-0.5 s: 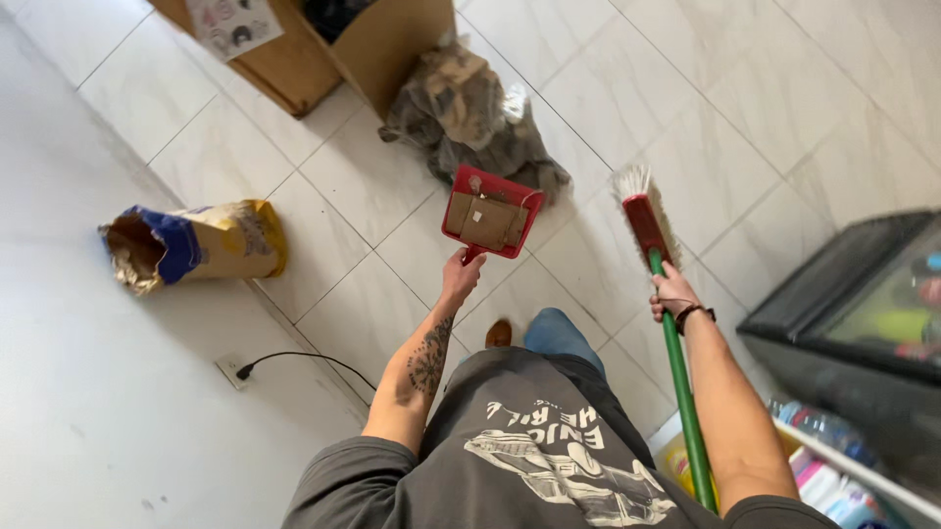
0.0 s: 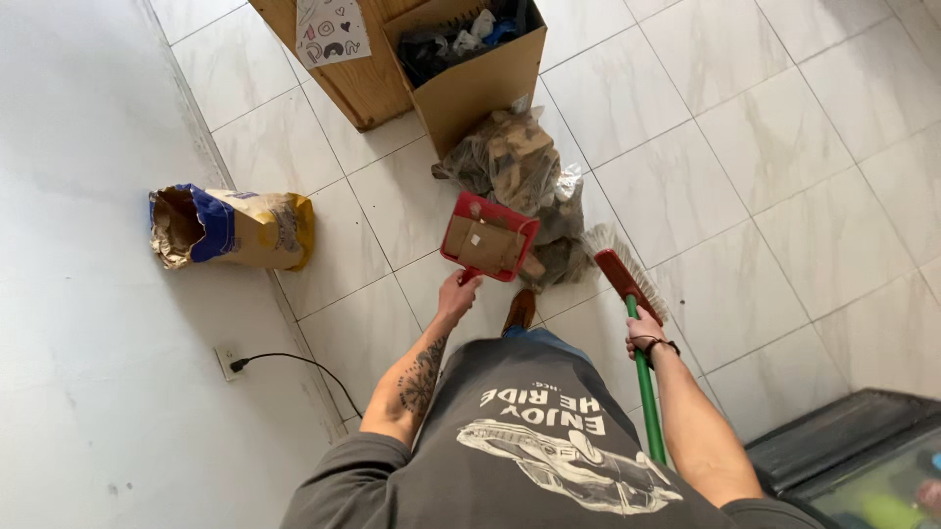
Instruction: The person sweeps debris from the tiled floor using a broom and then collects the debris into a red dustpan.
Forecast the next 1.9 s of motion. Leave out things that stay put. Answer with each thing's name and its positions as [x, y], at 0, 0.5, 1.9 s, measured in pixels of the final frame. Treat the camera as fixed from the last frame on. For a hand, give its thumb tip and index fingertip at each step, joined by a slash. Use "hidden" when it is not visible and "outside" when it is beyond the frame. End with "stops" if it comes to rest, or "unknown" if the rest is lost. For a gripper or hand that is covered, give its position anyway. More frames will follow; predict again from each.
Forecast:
red dustpan: [487, 240] [475, 140] [491, 45]
broom with green handle and red head: [637, 326] [641, 253] [598, 263]
left hand: [482, 278]/[478, 280] [470, 172]/[465, 179] [481, 46]/[476, 50]
right hand: [627, 318]/[636, 306] [632, 253]/[641, 243] [592, 260]/[607, 265]

